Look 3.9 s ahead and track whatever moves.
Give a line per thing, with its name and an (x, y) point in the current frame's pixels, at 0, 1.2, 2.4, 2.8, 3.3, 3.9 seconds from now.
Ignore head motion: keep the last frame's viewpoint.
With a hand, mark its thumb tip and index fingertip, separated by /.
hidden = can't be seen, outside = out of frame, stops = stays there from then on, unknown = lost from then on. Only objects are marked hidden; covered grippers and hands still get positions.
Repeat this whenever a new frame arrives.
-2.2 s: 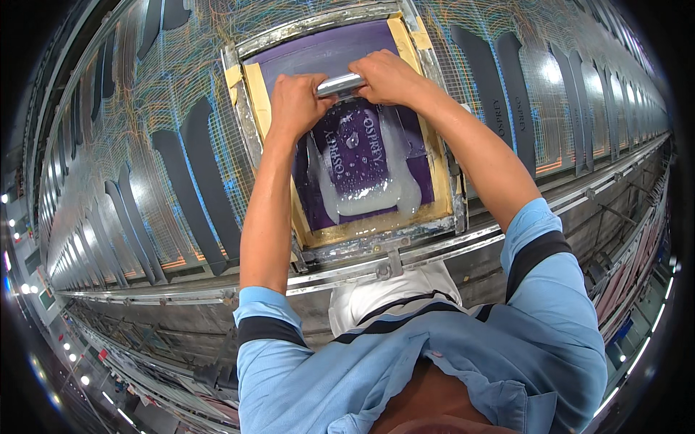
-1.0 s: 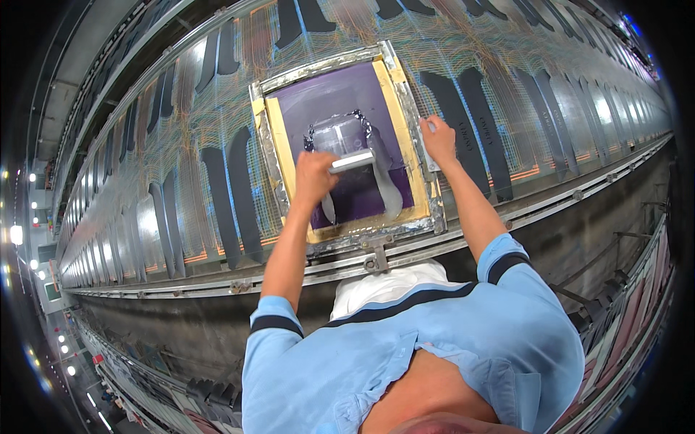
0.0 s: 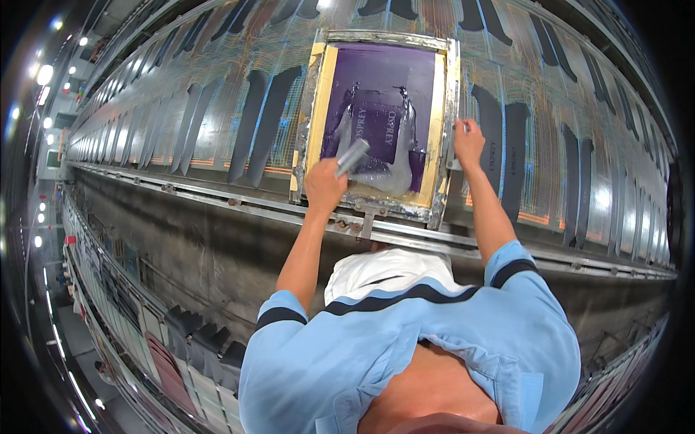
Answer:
metal-handled squeegee: (344, 164) (373, 175) (386, 97) (386, 101) (370, 168) (369, 142)
left hand: (345, 171)/(339, 165) (364, 172)/(369, 162) (378, 107)/(377, 100) (380, 108)/(378, 101) (359, 175)/(365, 163) (361, 150)/(365, 143)
right hand: (458, 119)/(461, 124) (392, 176)/(391, 166) (398, 111)/(400, 106) (397, 110)/(399, 105) (419, 126)/(432, 115) (464, 121)/(466, 127)

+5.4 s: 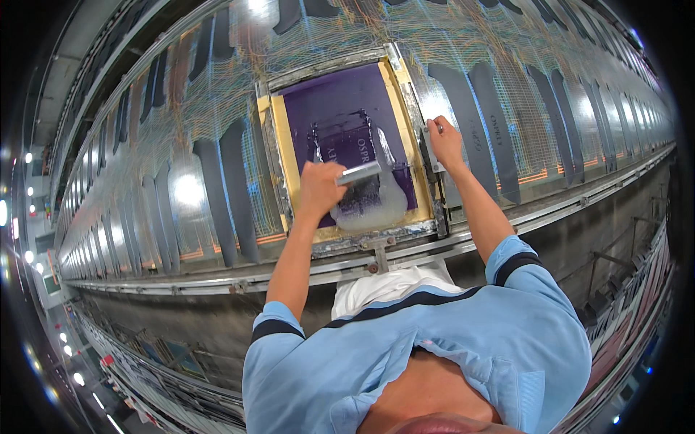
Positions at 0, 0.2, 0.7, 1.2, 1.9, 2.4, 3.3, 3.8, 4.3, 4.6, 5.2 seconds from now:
metal-handled squeegee: (350, 175) (340, 139) (357, 184) (337, 120) (343, 124) (342, 124) (362, 224) (350, 167) (340, 219) (341, 216) (317, 123)
purple printing screen in metal frame: (350, 146) (345, 151) (345, 151) (345, 151) (345, 151) (345, 151) (346, 145) (344, 143) (318, 156) (325, 150) (321, 149)
left hand: (349, 183)/(344, 176) (337, 149)/(333, 141) (348, 189)/(346, 185) (336, 130)/(330, 126) (340, 134)/(334, 127) (342, 135)/(335, 129) (358, 233)/(360, 221) (339, 178)/(346, 164) (337, 229)/(335, 216) (340, 223)/(335, 215) (312, 133)/(307, 127)
right hand: (428, 119)/(432, 123) (398, 119)/(409, 109) (377, 180)/(370, 174) (354, 123)/(354, 118) (359, 129)/(360, 120) (359, 130)/(357, 123) (429, 115)/(434, 119) (432, 114)/(436, 120) (403, 117)/(407, 122) (411, 113)/(415, 117) (328, 128)/(336, 116)

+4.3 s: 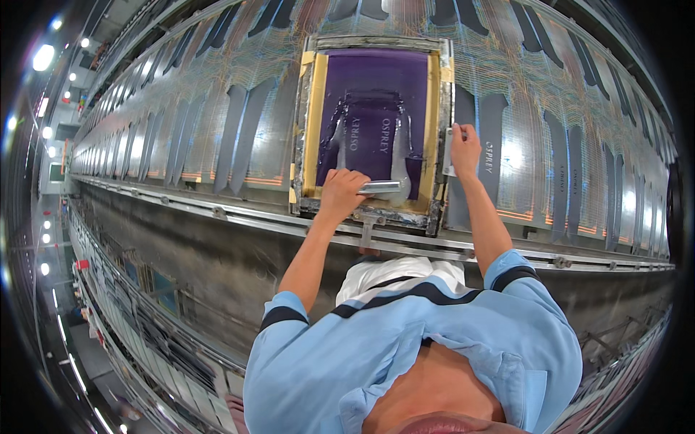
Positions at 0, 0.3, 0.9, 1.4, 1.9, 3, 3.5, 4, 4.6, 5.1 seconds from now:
metal-handled squeegee: (370, 188) (373, 186) (382, 101) (380, 176) (383, 157) (381, 161) (365, 207) (375, 113) (294, 180) (256, 172)
purple printing screen in metal frame: (372, 128) (380, 127) (378, 123) (378, 123) (378, 123) (378, 123) (384, 134) (381, 126) (306, 116) (282, 118)
left hand: (364, 196)/(368, 183) (369, 192)/(368, 183) (374, 109)/(372, 102) (366, 177)/(369, 170) (369, 161)/(372, 153) (373, 165)/(370, 158) (356, 216)/(362, 202) (368, 122)/(374, 110) (286, 192)/(289, 175) (256, 177)/(254, 171)
right hand: (455, 125)/(457, 131) (463, 124)/(465, 130) (391, 109)/(400, 102) (394, 185)/(396, 174) (399, 163)/(398, 155) (396, 169)/(397, 161) (471, 133)/(479, 133) (467, 126)/(469, 135) (388, 110)/(391, 116) (344, 107)/(350, 114)

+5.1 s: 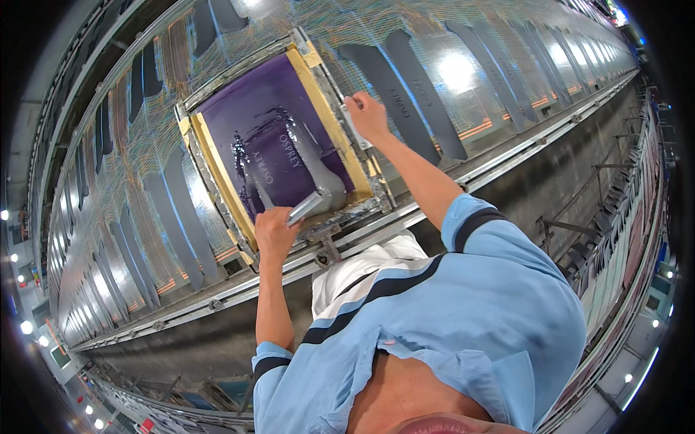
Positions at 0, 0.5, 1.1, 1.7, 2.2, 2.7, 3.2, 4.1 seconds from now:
metal-handled squeegee: (296, 213) (264, 133) (288, 166) (305, 198) (265, 119) (304, 192) (323, 223) (308, 219)
left hand: (299, 218)/(295, 213) (265, 144)/(259, 138) (284, 176)/(279, 170) (297, 206)/(296, 200) (262, 128)/(257, 120) (298, 200)/(295, 192) (317, 231)/(316, 220) (299, 229)/(302, 218)
right hand: (347, 99)/(352, 104) (275, 121)/(284, 112) (307, 165)/(304, 157) (321, 194)/(317, 187) (281, 119)/(282, 112) (314, 197)/(311, 184) (356, 102)/(362, 98) (345, 87)/(356, 89)

